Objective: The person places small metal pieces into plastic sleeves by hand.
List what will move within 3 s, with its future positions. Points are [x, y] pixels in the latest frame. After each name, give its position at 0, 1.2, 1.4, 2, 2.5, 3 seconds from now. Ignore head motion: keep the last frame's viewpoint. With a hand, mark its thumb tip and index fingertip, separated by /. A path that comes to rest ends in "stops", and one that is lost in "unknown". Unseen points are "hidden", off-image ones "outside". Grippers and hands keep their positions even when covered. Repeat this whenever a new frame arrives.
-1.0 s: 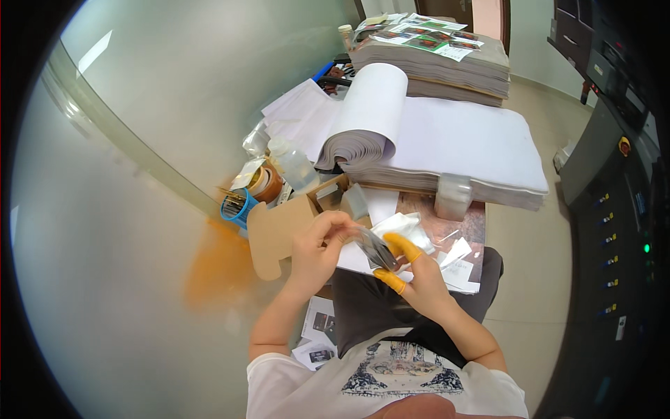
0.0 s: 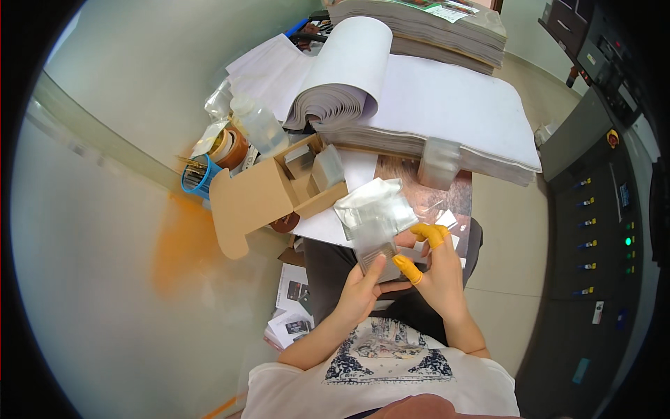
clear sleeve with gray metal plate: hidden [414, 259] [417, 256] [426, 259] [428, 252] [422, 256]
left hand: [379, 256]/[397, 248] [392, 268]/[394, 250] [387, 265]/[387, 249] [385, 267]/[382, 248] [378, 260]/[378, 242] [386, 271]/[381, 251]
right hand: [399, 256]/[418, 234] [412, 265]/[416, 250] [419, 260]/[424, 247] [427, 261]/[433, 252] [431, 257]/[435, 234] [418, 265]/[424, 242]

